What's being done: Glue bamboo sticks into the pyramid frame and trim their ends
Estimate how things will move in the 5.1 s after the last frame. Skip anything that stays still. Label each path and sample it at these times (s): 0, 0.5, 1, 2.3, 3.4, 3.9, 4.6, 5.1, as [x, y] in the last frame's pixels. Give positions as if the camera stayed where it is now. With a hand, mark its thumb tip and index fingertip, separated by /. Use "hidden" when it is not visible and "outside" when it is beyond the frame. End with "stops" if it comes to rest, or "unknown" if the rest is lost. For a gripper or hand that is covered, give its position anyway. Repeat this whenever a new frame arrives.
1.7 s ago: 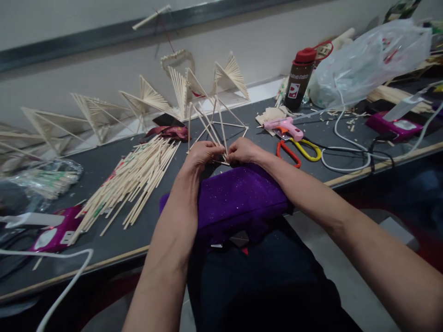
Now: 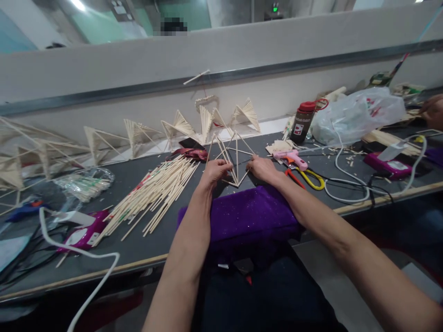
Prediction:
bamboo pyramid frame: [230, 158] [228, 164] [230, 165] [229, 164] [229, 164] [228, 163] [233, 165] [237, 164]
single bamboo stick: [228, 160] [219, 164] [219, 165] [219, 164] hidden [219, 165] [223, 166] [226, 164]
left hand: [235, 166]/[231, 169] [225, 171]/[223, 173] stops
right hand: [251, 169]/[248, 170] [243, 178]/[245, 180] [223, 134]/[223, 133] [217, 139]/[215, 138] [218, 139]/[216, 139] [218, 141]/[216, 139] [225, 141]/[223, 140] [229, 141]/[229, 139]

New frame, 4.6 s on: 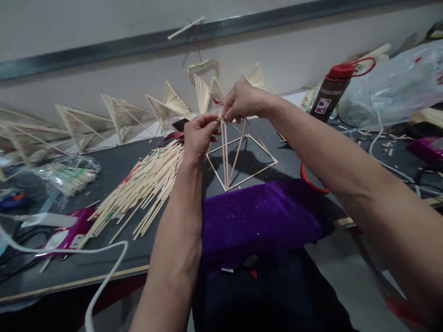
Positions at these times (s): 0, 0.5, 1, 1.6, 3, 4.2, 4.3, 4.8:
left hand: [220, 122]/[220, 119] [230, 124]/[230, 116] [233, 127]/[228, 116] [235, 129]/[232, 118] [233, 133]/[229, 119] [228, 191]/[226, 191] [228, 192]/[225, 191] [228, 192]/[226, 188]
right hand: [227, 122]/[224, 120] [232, 122]/[233, 119] stops

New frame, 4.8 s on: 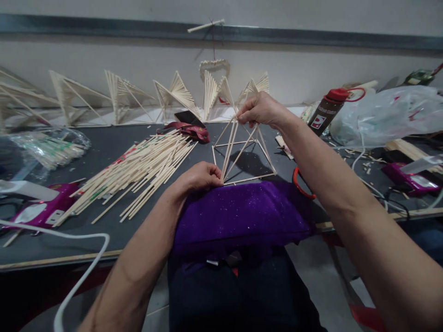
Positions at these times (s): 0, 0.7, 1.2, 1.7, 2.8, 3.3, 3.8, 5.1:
pink hot glue gun: [296, 149] [296, 149] [296, 149] [296, 149] [296, 149] [311, 131] [296, 105] [272, 107]
left hand: [224, 187]/[221, 183] [234, 122]/[232, 114] [239, 120]/[235, 115] [240, 131]/[237, 133] [241, 129]/[239, 130] [239, 131]/[238, 132] stops
right hand: [237, 122]/[238, 119] [237, 121]/[237, 119] [237, 121]/[237, 119] [237, 122]/[236, 119] [319, 156]/[321, 158] [312, 143]/[313, 144] [285, 121]/[286, 114] [265, 115]/[268, 122]

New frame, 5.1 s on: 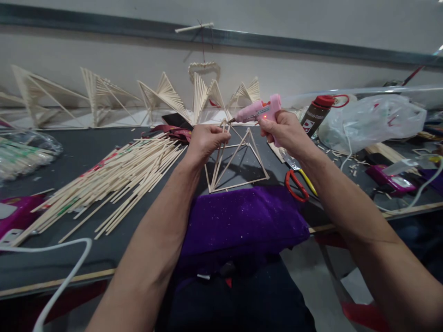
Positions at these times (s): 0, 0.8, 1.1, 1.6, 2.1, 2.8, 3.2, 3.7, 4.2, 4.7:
pink hot glue gun: [264, 112] [265, 111] [263, 112] [263, 113] [297, 119] [297, 157] stops
right hand: [257, 120]/[260, 127] [258, 121]/[263, 124] [258, 123]/[262, 126] [257, 124]/[260, 128] [294, 125]/[296, 130] [293, 141]/[295, 141] [234, 122]/[231, 121] [227, 124]/[225, 124] stops

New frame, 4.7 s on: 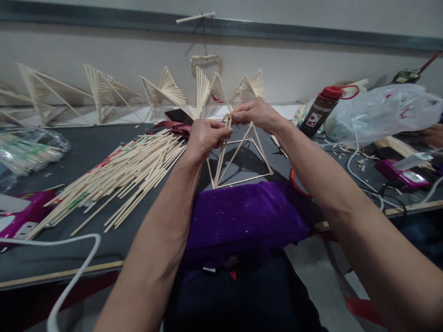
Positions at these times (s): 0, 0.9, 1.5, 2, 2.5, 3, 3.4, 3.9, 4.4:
left hand: [232, 132]/[232, 130] [232, 132]/[231, 134] [232, 131]/[231, 134] [232, 131]/[232, 133] [232, 131]/[231, 134] [232, 132]/[231, 134] [221, 136]/[220, 141] [221, 146]/[222, 148] [226, 169]/[225, 168]
right hand: [231, 118]/[230, 118] [232, 119]/[229, 118] [231, 117]/[231, 119] [242, 114]/[247, 120] [269, 115]/[275, 112] [346, 78]/[343, 83] [259, 128]/[262, 144] [255, 158]/[247, 155] [243, 164]/[239, 167]

